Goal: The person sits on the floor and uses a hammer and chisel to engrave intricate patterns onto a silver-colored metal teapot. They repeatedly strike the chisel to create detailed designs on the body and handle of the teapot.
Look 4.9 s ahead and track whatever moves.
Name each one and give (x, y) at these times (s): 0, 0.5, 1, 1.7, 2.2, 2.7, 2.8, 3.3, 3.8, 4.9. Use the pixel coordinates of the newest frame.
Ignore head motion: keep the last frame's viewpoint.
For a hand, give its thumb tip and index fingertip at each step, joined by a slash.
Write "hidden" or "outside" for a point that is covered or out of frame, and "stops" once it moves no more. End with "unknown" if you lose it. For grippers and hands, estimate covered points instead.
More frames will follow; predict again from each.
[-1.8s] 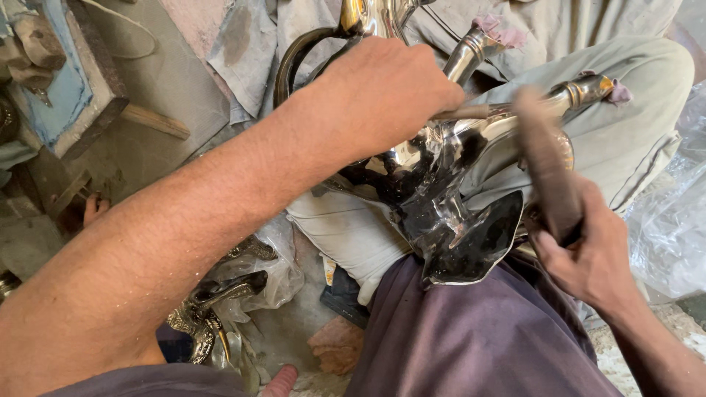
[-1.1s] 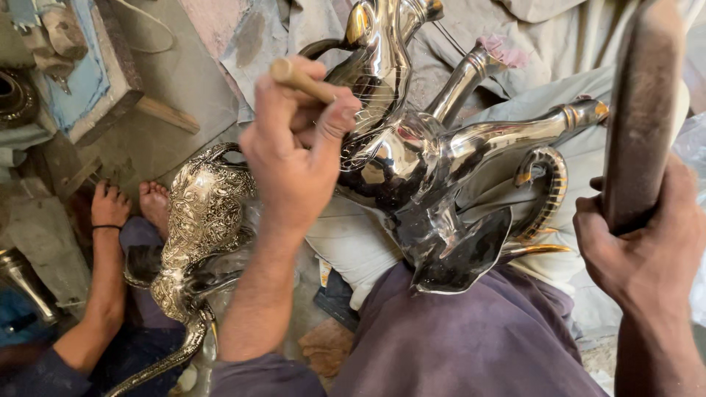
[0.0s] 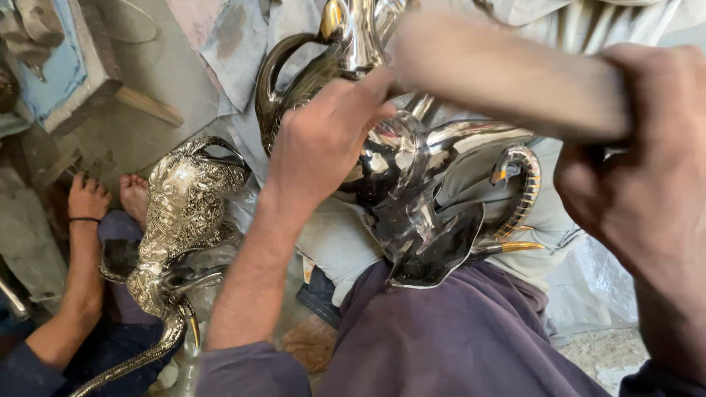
wooden mallet bar: (529, 83) (607, 132) (486, 80) (426, 115) (312, 155) (377, 73) (420, 45) (551, 61) (600, 101) (456, 55)
wood-handled engraving chisel: (386, 88) (434, 80) (368, 96) (295, 153) (305, 137) (315, 119) (314, 109) (348, 82) (414, 82) (349, 97)
left hand: (381, 113)/(382, 87) (399, 100)/(415, 66) (367, 108)/(362, 82) (334, 137)/(305, 126) (358, 148)/(339, 141) (343, 120)/(321, 112) (343, 118)/(320, 107) (366, 103)/(338, 65) (388, 111)/(394, 75) (363, 121)/(342, 89)
right hand: (605, 140)/(614, 93) (549, 183)/(586, 138) (561, 137)/(572, 79) (520, 129)/(526, 79) (429, 130)/(400, 85) (517, 123)/(476, 59) (528, 115)/(488, 51) (551, 132)/(584, 86) (537, 178)/(581, 149) (558, 120)/(553, 59)

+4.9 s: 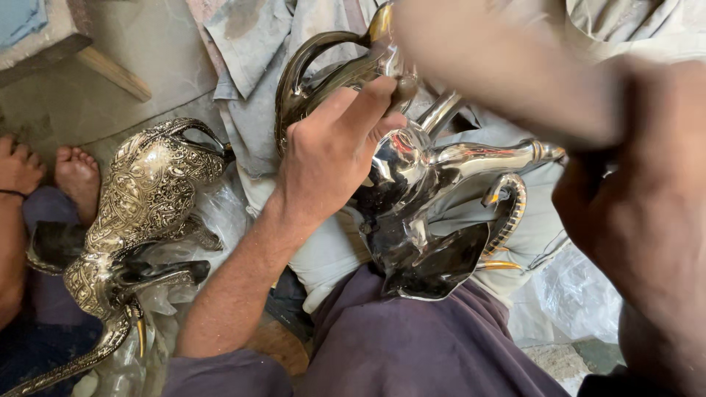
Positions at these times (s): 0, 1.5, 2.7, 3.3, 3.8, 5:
wooden mallet bar: (518, 72) (622, 78) (570, 128) (530, 158) (600, 142) (636, 140)
wood-handled engraving chisel: (400, 94) (418, 78) (486, 92) (495, 96) (481, 90) (470, 103)
left hand: (407, 120)/(397, 84) (416, 109)/(404, 76) (461, 111)/(461, 87) (471, 84)/(474, 84) (453, 116)/(462, 76) (437, 114)/(443, 98)
right hand: (603, 146)/(618, 91) (605, 165)/(626, 109) (589, 185)/(619, 147) (526, 224)/(549, 188) (560, 202)/(594, 181) (578, 180)/(625, 142)

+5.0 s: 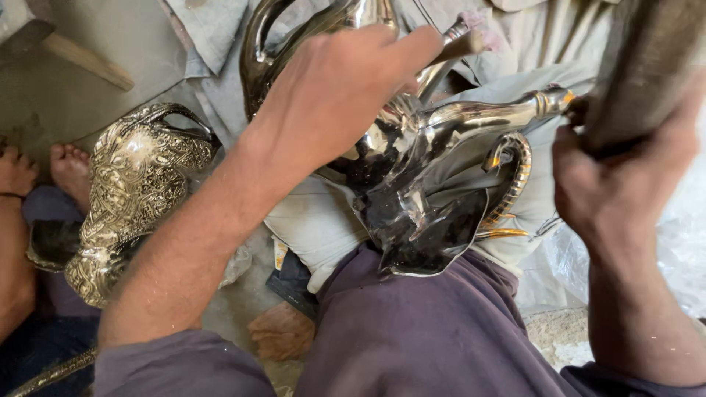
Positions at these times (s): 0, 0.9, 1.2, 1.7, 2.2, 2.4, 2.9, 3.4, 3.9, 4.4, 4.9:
wooden mallet bar: (642, 77) (596, 84) (604, 101) outside (418, 30) outside (499, 4) (528, 22) (647, 7) outside (520, 35)
wood-handled engraving chisel: (447, 52) (386, 26) (409, 30) (339, 35) (295, 76) (312, 34) (384, 28) (381, 38) (314, 13) (377, 40) (360, 38)
left hand: (412, 69)/(416, 49) (385, 69)/outside (376, 58)/(382, 27) (346, 84)/(322, 41) (315, 80)/(291, 51) (334, 69)/(299, 27) (371, 69)/(358, 24) (383, 74)/(369, 22) (351, 64)/(314, 6) (370, 76)/(360, 27) (359, 78)/(340, 29)
right hand: (576, 131)/(630, 80) (545, 162)/(584, 128) (547, 140)/(581, 102) (586, 51)/outside (642, 73)/(605, 28) (673, 92)/(671, 73) (576, 81)/(600, 17) (603, 98)/(621, 46) (597, 104)/(619, 69) (593, 94)/(607, 73) (589, 117)/(600, 80)

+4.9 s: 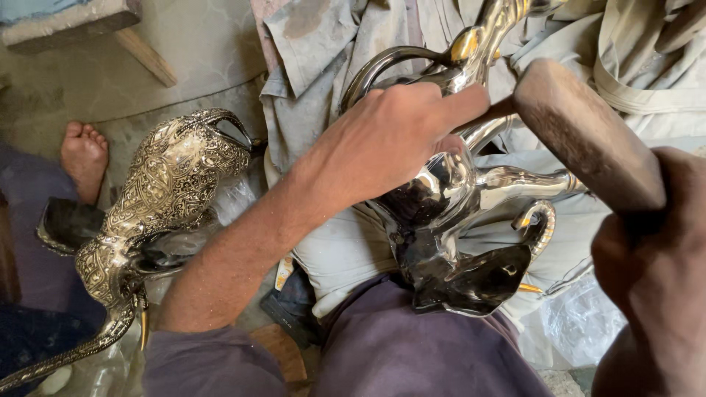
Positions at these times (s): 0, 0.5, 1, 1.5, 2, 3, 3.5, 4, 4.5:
wooden mallet bar: (590, 141) (685, 235) (558, 298) hidden hidden hidden hidden hidden hidden
wood-handled engraving chisel: (485, 115) (307, 205) (364, 248) (608, 316) (545, 230) (545, 241) (550, 245) (542, 231) (541, 234)
left hand: (470, 143)/(473, 104) (333, 208)/(323, 197) (383, 265)/(374, 240) (479, 372)/(458, 333) (474, 350)/(477, 329) (488, 347)/(487, 331) (494, 352)/(487, 331) stops
right hand: (623, 214)/(638, 188) (626, 257)/(664, 251) (623, 257)/(632, 247) (577, 297)/(553, 273) (504, 214)/(520, 212) (504, 227)/(523, 227) (500, 239)/(512, 236) (501, 214)/(520, 212) (504, 228)/(525, 225)

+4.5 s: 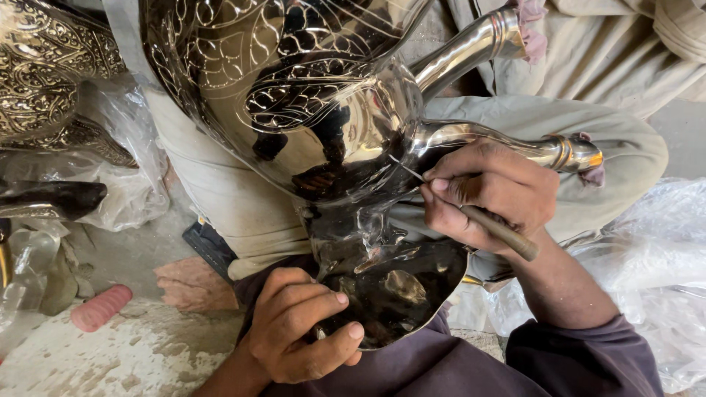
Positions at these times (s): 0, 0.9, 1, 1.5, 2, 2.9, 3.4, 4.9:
wood-handled engraving chisel: (472, 212) (485, 215) (475, 208) (458, 214) (448, 228) (488, 194) (488, 80) (500, 129)
left hand: (366, 352)/(358, 328) (366, 350)/(358, 327) (365, 352)/(358, 327) (365, 351)/(360, 325) (363, 351)/(358, 327) (370, 353)/(362, 330) (364, 333)/(355, 335) (360, 328)/(355, 339)
right hand: (426, 194)/(456, 194) (423, 187)/(448, 184) (429, 165)/(454, 165) (420, 190)/(441, 187) (402, 207)/(420, 208) (431, 185)/(437, 168) (405, 89)/(431, 90) (432, 130)/(452, 130)

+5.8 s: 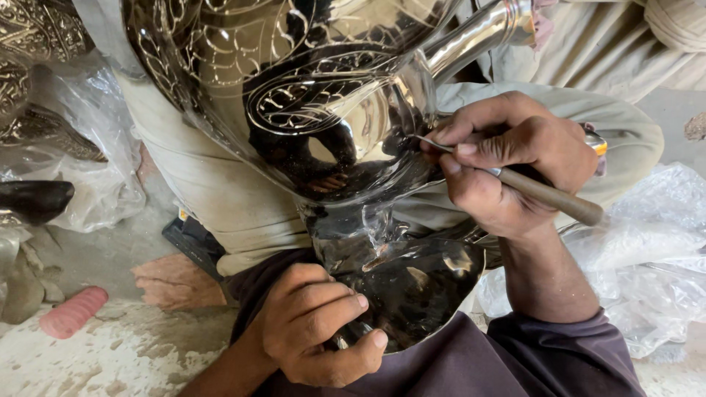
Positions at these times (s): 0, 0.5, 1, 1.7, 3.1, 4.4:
wood-handled engraving chisel: (513, 180) (497, 225) (474, 223) (468, 235) (520, 96) (528, 97)
shiny silver partly engraved elephant figure: (336, 127) (348, 121) (341, 122) (344, 118) (312, 88) (345, 99)
left hand: (381, 337)/(380, 342) (387, 339)/(385, 341) (390, 347)/(383, 342) (389, 350)/(382, 334) (300, 360)/(297, 300) (313, 372)/(313, 300)
right hand: (452, 146)/(476, 148) (440, 192)/(455, 183) (423, 205)/(447, 191) (406, 218)/(426, 207) (453, 88)/(469, 70) (452, 86)/(470, 85)

